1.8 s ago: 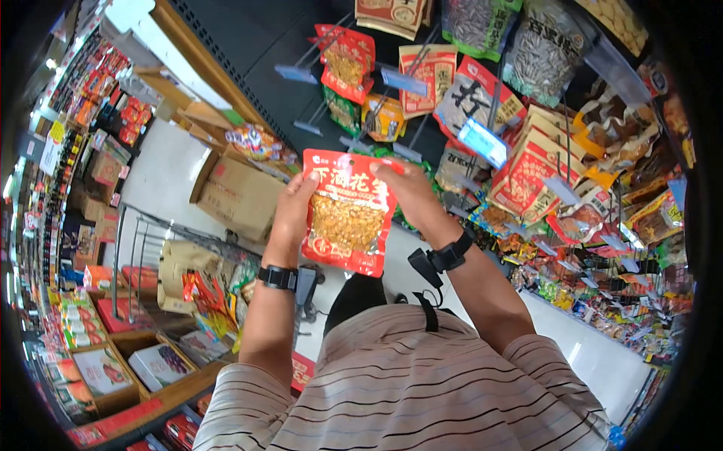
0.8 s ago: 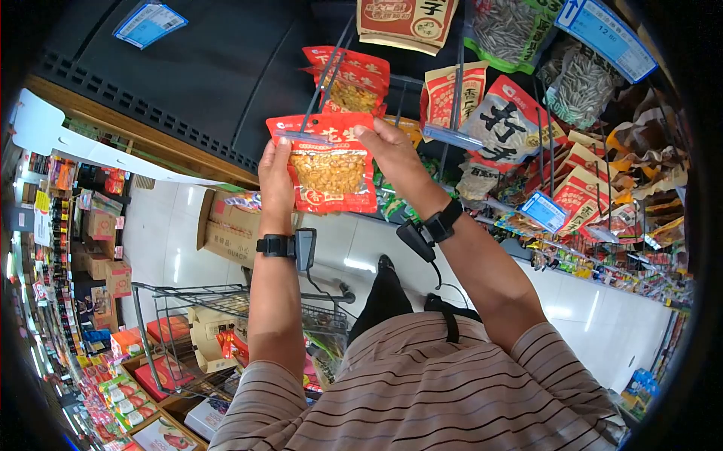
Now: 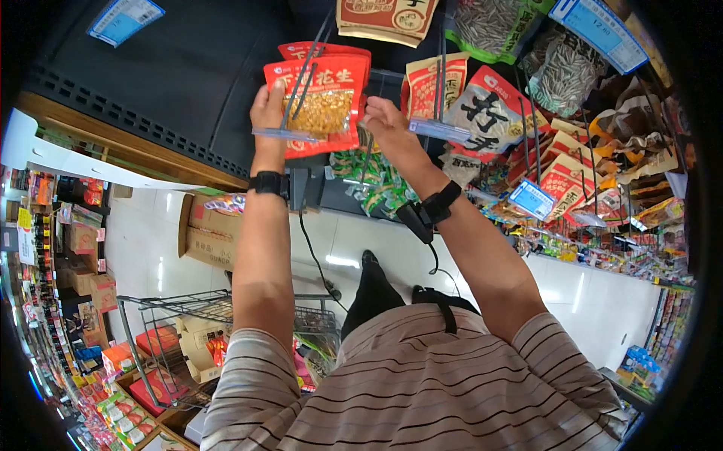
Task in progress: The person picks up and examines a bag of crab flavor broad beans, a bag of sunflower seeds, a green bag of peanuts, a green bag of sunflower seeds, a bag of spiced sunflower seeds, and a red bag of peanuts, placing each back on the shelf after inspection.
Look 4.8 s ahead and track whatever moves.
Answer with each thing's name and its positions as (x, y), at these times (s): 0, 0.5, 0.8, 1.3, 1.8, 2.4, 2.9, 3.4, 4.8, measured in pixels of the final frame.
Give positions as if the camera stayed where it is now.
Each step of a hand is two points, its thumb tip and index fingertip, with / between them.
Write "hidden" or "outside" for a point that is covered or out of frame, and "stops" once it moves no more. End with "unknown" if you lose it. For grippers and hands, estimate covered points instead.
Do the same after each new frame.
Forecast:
clear sunflower seed bag with orange top: hidden hidden hidden (245, 323) (245, 323) (245, 323) (245, 323) (247, 326) (237, 431)
left hand: (277, 82)/(287, 82) (285, 132)/(282, 125) (371, 293)/(372, 290) (378, 382)/(380, 377) (317, 386)/(321, 383) (284, 362)/(285, 361) (283, 355)/(282, 355) (282, 353)/(281, 354) outside
right hand: (368, 119)/(370, 102) (397, 202)/(387, 195) (409, 258)/(401, 258) (384, 352)/(381, 351) (359, 362)/(358, 361) (323, 362)/(325, 362) (318, 360)/(320, 361) (315, 363)/(317, 364) (261, 431)/(247, 409)

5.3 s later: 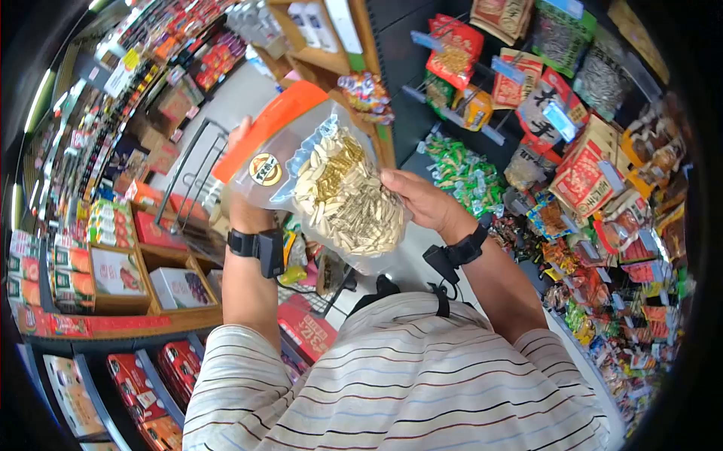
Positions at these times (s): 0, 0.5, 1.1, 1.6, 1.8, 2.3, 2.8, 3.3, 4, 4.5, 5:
clear sunflower seed bag with orange top: (325, 178) (481, 144) (503, 159) (507, 164) (501, 179) (483, 228) (496, 223) (506, 201) (511, 193) stops
left hand: (241, 127)/(268, 120) (463, 97)/(475, 95) (492, 120)/(489, 130) (499, 123)/(502, 132) (494, 144)/(500, 150) (481, 201)/(476, 203) (501, 194)/(497, 197) (513, 176)/(510, 177) (516, 172)/(513, 176) (519, 167)/(516, 171) (519, 167)/(517, 169)
right hand: (384, 174)/(359, 183) (489, 160)/(443, 172) (560, 179)/(541, 158) (564, 184)/(544, 162) (554, 191)/(534, 177) (516, 222)/(505, 220) (523, 217)/(517, 220) (534, 199)/(529, 199) (537, 194)/(534, 193) (537, 190)/(532, 189) (536, 189)/(535, 186)

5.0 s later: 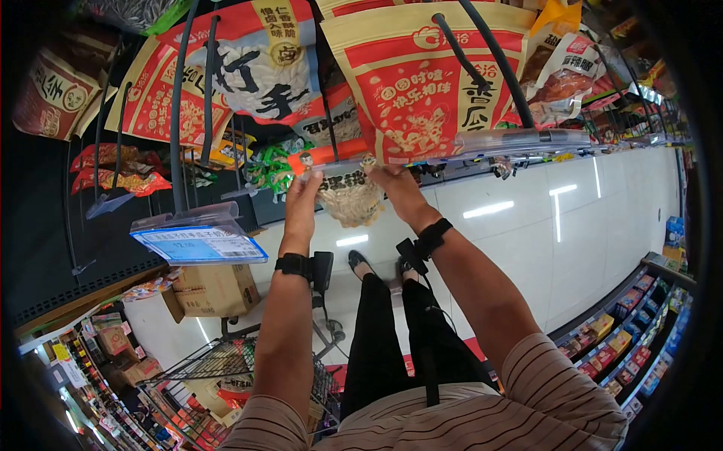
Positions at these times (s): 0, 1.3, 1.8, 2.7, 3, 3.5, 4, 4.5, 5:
clear sunflower seed bag with orange top: (345, 186) (341, 133) stops
yellow bag of sunflower seeds: hidden hidden hidden (263, 392) (263, 392) (262, 383) (263, 388) (252, 412) (236, 446)
left hand: (317, 172)/(321, 170) (307, 137)/(304, 136) (345, 321)/(350, 317) (286, 415)/(293, 412) (268, 399)/(268, 397) (270, 388)/(268, 388) (269, 389)/(270, 389) (255, 406)/(256, 407) outside
right hand: (368, 171)/(364, 162) (348, 177)/(350, 160) (371, 302)/(370, 301) (289, 392)/(293, 388) (279, 401)/(283, 399) (279, 403)/(283, 401) (273, 405)/(278, 402) (270, 412)/(275, 410) (233, 437)/(232, 427)

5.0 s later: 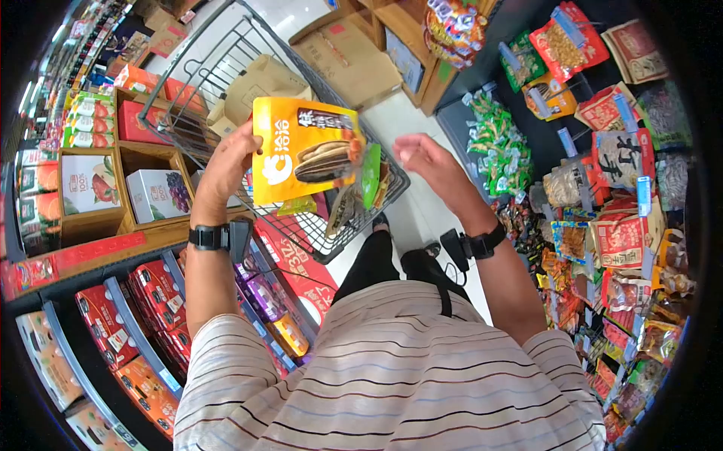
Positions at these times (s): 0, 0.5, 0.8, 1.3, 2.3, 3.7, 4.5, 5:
yellow bag of sunflower seeds: (306, 149) (415, 189) (489, 182) (546, 207) (569, 254) (551, 228) (541, 218) (534, 201)
left hand: (257, 142)/(272, 130) (356, 119)/(376, 122) (395, 77)/(443, 105) (522, 195)/(528, 182) (566, 243)/(565, 230) (552, 206)/(569, 202) (559, 208)/(571, 200) (552, 196)/(556, 185)
right hand: (406, 151)/(396, 144) (484, 189)/(467, 186) (542, 210)/(528, 201) (569, 244)/(560, 236) (591, 265)/(584, 250) (563, 280)/(563, 267) (574, 263)/(568, 256) (563, 238)/(557, 229)

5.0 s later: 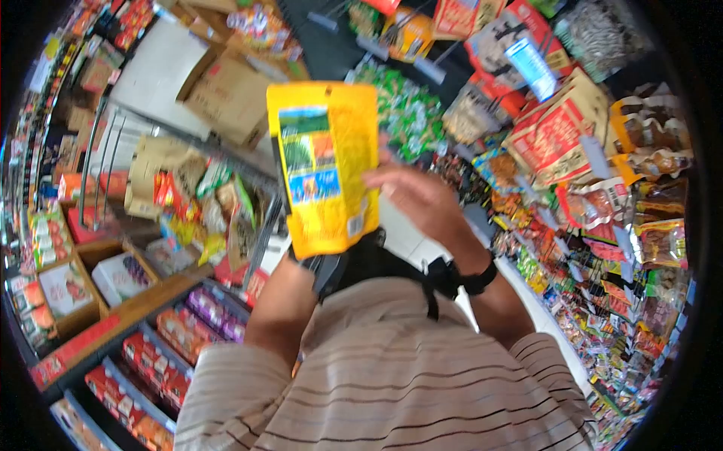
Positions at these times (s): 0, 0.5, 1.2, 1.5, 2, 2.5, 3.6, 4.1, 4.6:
yellow bag of sunflower seeds: (327, 167) (360, 143) (369, 91) (371, 74) (376, 69) (402, 40) stops
yellow bag of crab flavor broad beans: (181, 230) (181, 230) (181, 230) (181, 230) (181, 230) (181, 230) (181, 230) (176, 226) (152, 222)
left hand: (336, 151)/(362, 130) (340, 113)/(351, 114) (350, 68)/(350, 72) (352, 54)/(353, 58) (358, 48)/(359, 52) (364, 37)/(364, 38) (195, 234)/(198, 238) (187, 228)/(189, 233) (152, 231)/(154, 232)
right hand: (387, 190)/(374, 184) (385, 136)/(372, 129) (390, 83)/(386, 87) (391, 70)/(389, 74) (397, 66)/(397, 68) (392, 104)/(391, 104) (285, 188)/(284, 193) (245, 179)/(247, 184) (220, 177)/(221, 182)

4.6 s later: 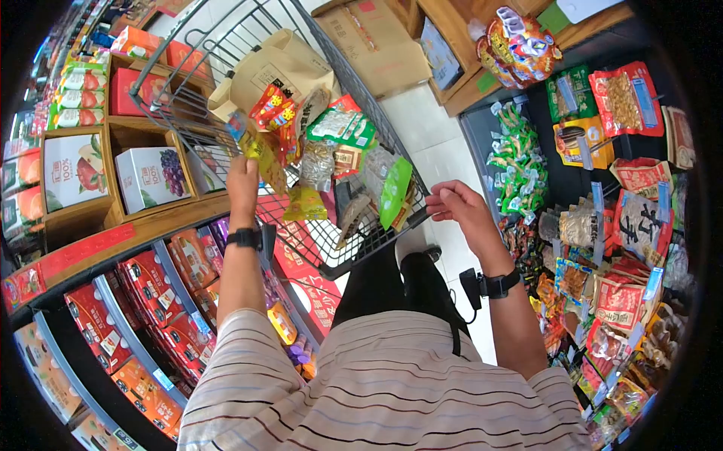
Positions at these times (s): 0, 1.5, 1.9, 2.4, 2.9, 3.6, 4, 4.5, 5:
yellow bag of crab flavor broad beans: (258, 150) (642, 345) hidden hidden hidden hidden hidden hidden hidden
left hand: (250, 161)/(250, 161) (632, 362)/(644, 338) unknown
right hand: (445, 191)/(434, 192) (623, 378)/(633, 354) unknown

